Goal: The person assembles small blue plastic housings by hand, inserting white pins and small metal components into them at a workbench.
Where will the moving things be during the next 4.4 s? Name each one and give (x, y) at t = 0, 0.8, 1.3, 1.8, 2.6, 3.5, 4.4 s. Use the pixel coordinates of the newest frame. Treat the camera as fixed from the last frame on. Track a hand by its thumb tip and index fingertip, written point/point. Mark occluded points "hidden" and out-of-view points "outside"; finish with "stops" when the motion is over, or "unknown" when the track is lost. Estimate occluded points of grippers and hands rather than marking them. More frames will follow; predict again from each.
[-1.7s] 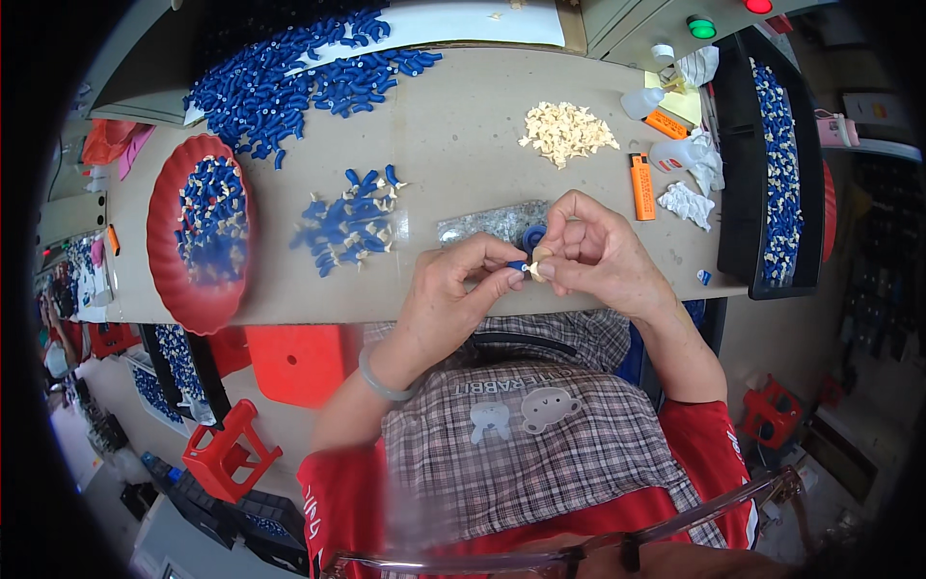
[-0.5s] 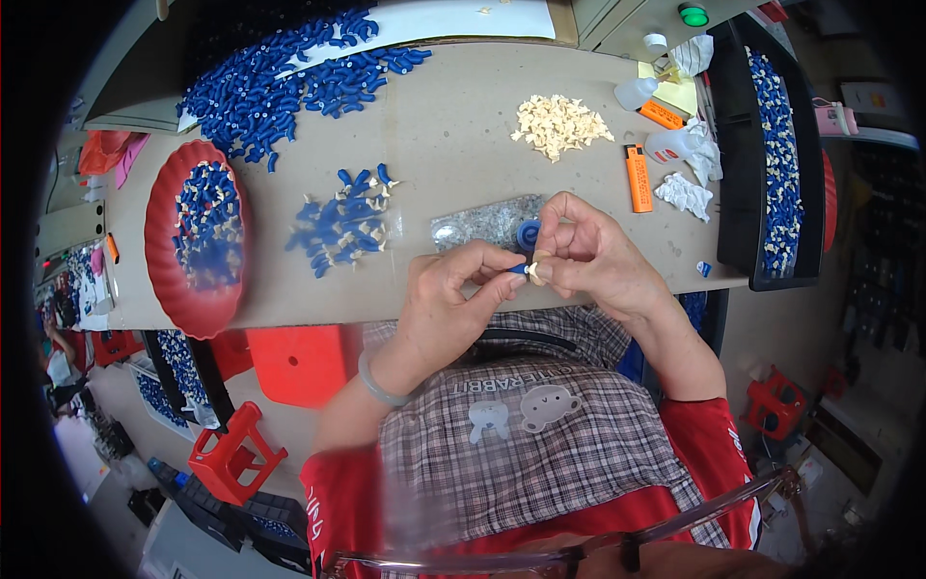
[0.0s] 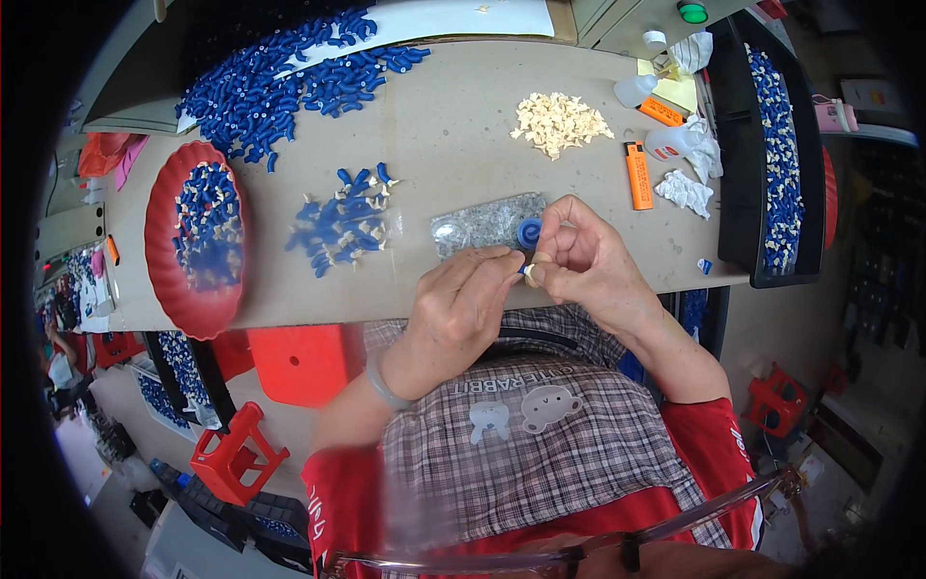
blue plastic housing: (521, 269) (467, 224) (459, 217) hidden hidden hidden hidden
small cream pin: (528, 272) (470, 211) (459, 202) hidden hidden hidden hidden
blue plastic housing: hidden hidden hidden hidden hidden (418, 102) (490, 241)
small cream pin: hidden hidden hidden hidden (564, 174) (554, 237) (560, 236)
left hand: (510, 271)/(515, 259) (467, 232)/(470, 203) (449, 220)/(466, 205) (313, 216)/(318, 193) (415, 66)/(421, 53) (413, 109)/(421, 96) (485, 243)/(497, 227)
right hand: (533, 276)/(541, 236) (569, 167)/(572, 154) (565, 164)/(559, 154) (580, 164)/(576, 155) (571, 179)/(573, 171) (559, 241)/(555, 234) (564, 234)/(573, 212)

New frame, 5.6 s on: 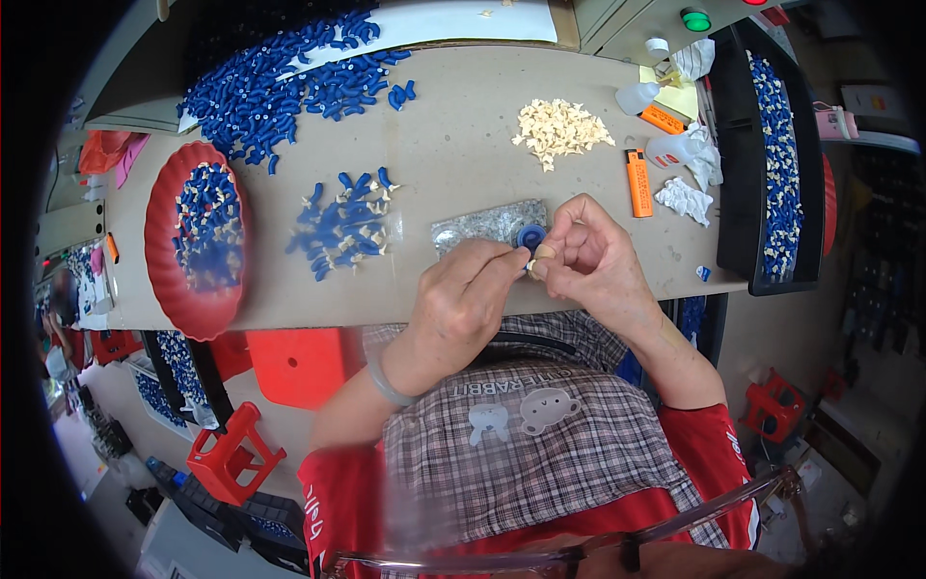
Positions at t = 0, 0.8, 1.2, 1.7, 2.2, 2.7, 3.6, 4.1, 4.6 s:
blue plastic housing: hidden hidden hidden hidden (424, 177) (504, 244) (525, 265) (529, 266) hidden
small cream pin: hidden hidden hidden (558, 232) (548, 242) (556, 243) (537, 265) (538, 265) hidden
left hand: (511, 269)/(522, 252) (331, 224)/(346, 190) (393, 99)/(399, 85) (405, 85)/(408, 72) (424, 184)/(431, 166) (502, 253)/(503, 234) (521, 270)/(523, 254) (515, 267)/(521, 255) (337, 214)/(348, 191)
right hand: (534, 269)/(553, 237) (551, 178)/(548, 165) (566, 173)/(568, 167) (561, 232)/(560, 219) (549, 242)/(562, 223) (562, 237)/(572, 216) (543, 265)/(558, 236) (541, 265)/(554, 244) (551, 164)/(553, 155)

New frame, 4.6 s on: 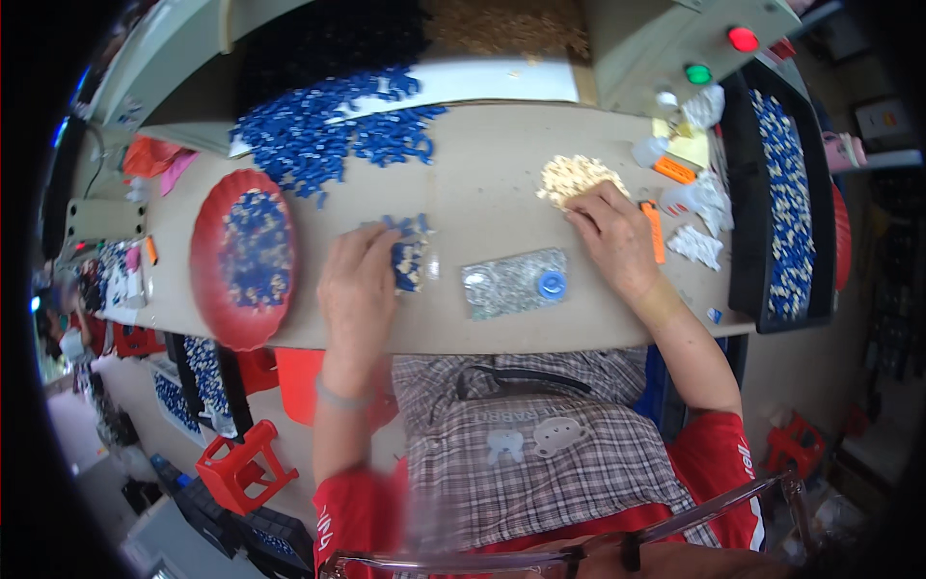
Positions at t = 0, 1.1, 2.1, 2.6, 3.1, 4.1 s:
blue plastic housing: hidden (449, 206) (541, 297) (543, 301) (549, 305) (523, 299)
small cream pin: hidden (570, 285) (559, 298) (555, 302) (554, 305) (525, 284)
left hand: (380, 251)/(392, 232) (450, 214)/(457, 196) (535, 301)/(545, 287) (540, 308)/(541, 291) (535, 307)/(545, 296) (511, 297)/(533, 281)
right hand: (574, 215)/(575, 207) (573, 284)/(576, 276) (568, 293)/(579, 274) (561, 299)/(574, 282) (559, 303)/(575, 282) (599, 257)/(599, 258)

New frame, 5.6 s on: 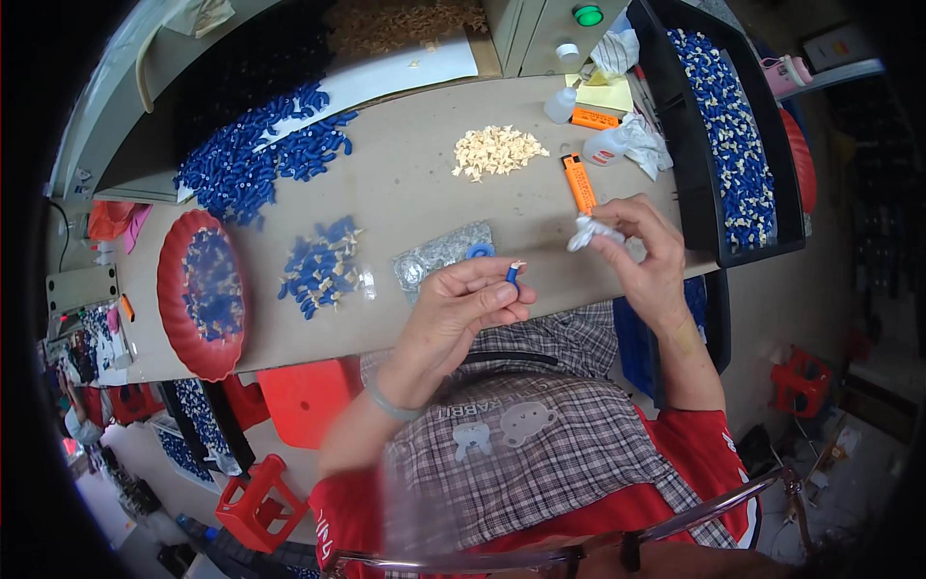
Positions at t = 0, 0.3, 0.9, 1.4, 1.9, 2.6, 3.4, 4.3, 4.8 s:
blue plastic housing: hidden hidden hidden hidden hidden hidden (350, 119) (417, 260) (446, 283)
crumpled white tissue: (593, 232) (528, 294) (536, 275) (534, 282) (628, 191) (631, 201) stops
left hand: (505, 286)/(519, 261) (513, 287)/(523, 259) (514, 282)/(522, 259) (521, 286)/(528, 262) (510, 282)/(526, 258) (300, 267)/(302, 244) (360, 146)/(355, 135) (421, 270)/(427, 240) (444, 288)/(452, 270)
right hand: (595, 235)/(595, 214) (546, 291)/(540, 269) (556, 277)/(553, 259) (552, 279)/(552, 267) (637, 206)/(644, 190) (490, 188)/(482, 176) (507, 189)/(505, 182) (517, 244)/(514, 240) (508, 261)/(521, 240)

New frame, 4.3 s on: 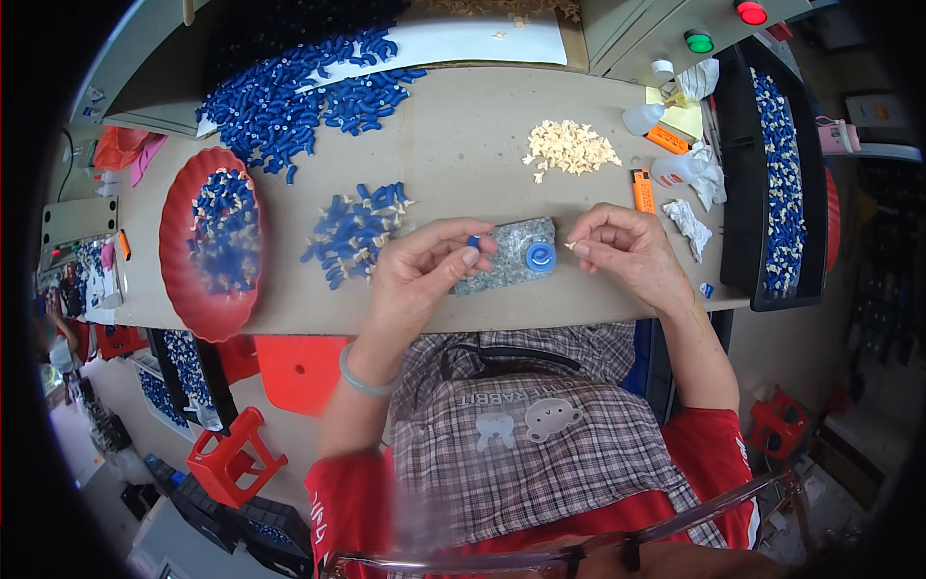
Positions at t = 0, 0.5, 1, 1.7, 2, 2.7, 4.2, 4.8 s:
blue plastic housing: (473, 243) (498, 272) (505, 276) (529, 282) (530, 282) (531, 284) hidden hidden
small cream pin: (570, 246) (559, 259) (564, 265) (550, 284) (548, 286) (543, 285) hidden hidden
bunch of blue plastic housings: (363, 100) (363, 100) (363, 100) (363, 100) (363, 100) (363, 100) (363, 100) (395, 100)
left hand: (477, 255)/(487, 223) (495, 277)/(507, 259) (500, 283)/(511, 260) (528, 289)/(533, 270) (530, 291)/(535, 272) (527, 289)/(530, 272) (332, 170)/(345, 144) (362, 123)/(362, 83)
right hand: (575, 245)/(572, 240) (559, 259)/(576, 241) (566, 266)/(581, 238) (557, 282)/(562, 248) (554, 282)/(563, 251) (549, 283)/(558, 253) (553, 179)/(554, 172) (564, 193)/(565, 184)

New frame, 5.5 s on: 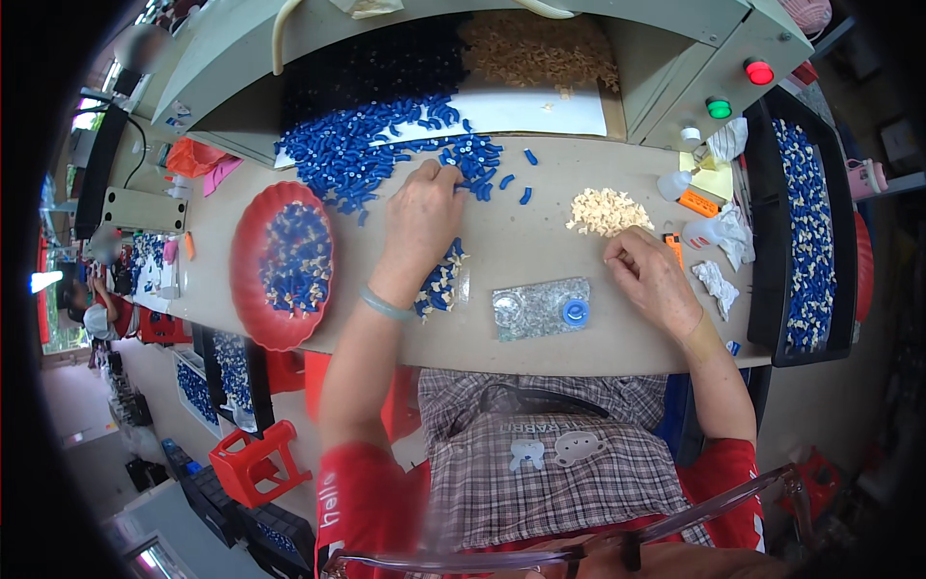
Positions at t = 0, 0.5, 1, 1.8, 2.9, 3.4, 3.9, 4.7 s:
blue plastic housing: hidden (460, 195) (484, 255) (521, 302) (568, 334) (575, 334) hidden hidden
small cream pin: hidden (613, 278) (594, 316) (601, 318) (579, 334) (581, 333) hidden hidden
left hand: (458, 192)/(459, 180) (450, 200)/(462, 185) (484, 263)/(483, 251) (515, 307)/(525, 295) (563, 338)/(567, 323) (560, 336)/(571, 325) (405, 276)/(410, 260) (536, 205)/(538, 194)
right hand: (615, 262)/(618, 258) (617, 278)/(611, 276) (598, 314)/(604, 304) (605, 317)/(618, 294) (585, 332)/(600, 307) (584, 333)/(607, 312) (596, 240)/(594, 230) (597, 243)/(596, 235)

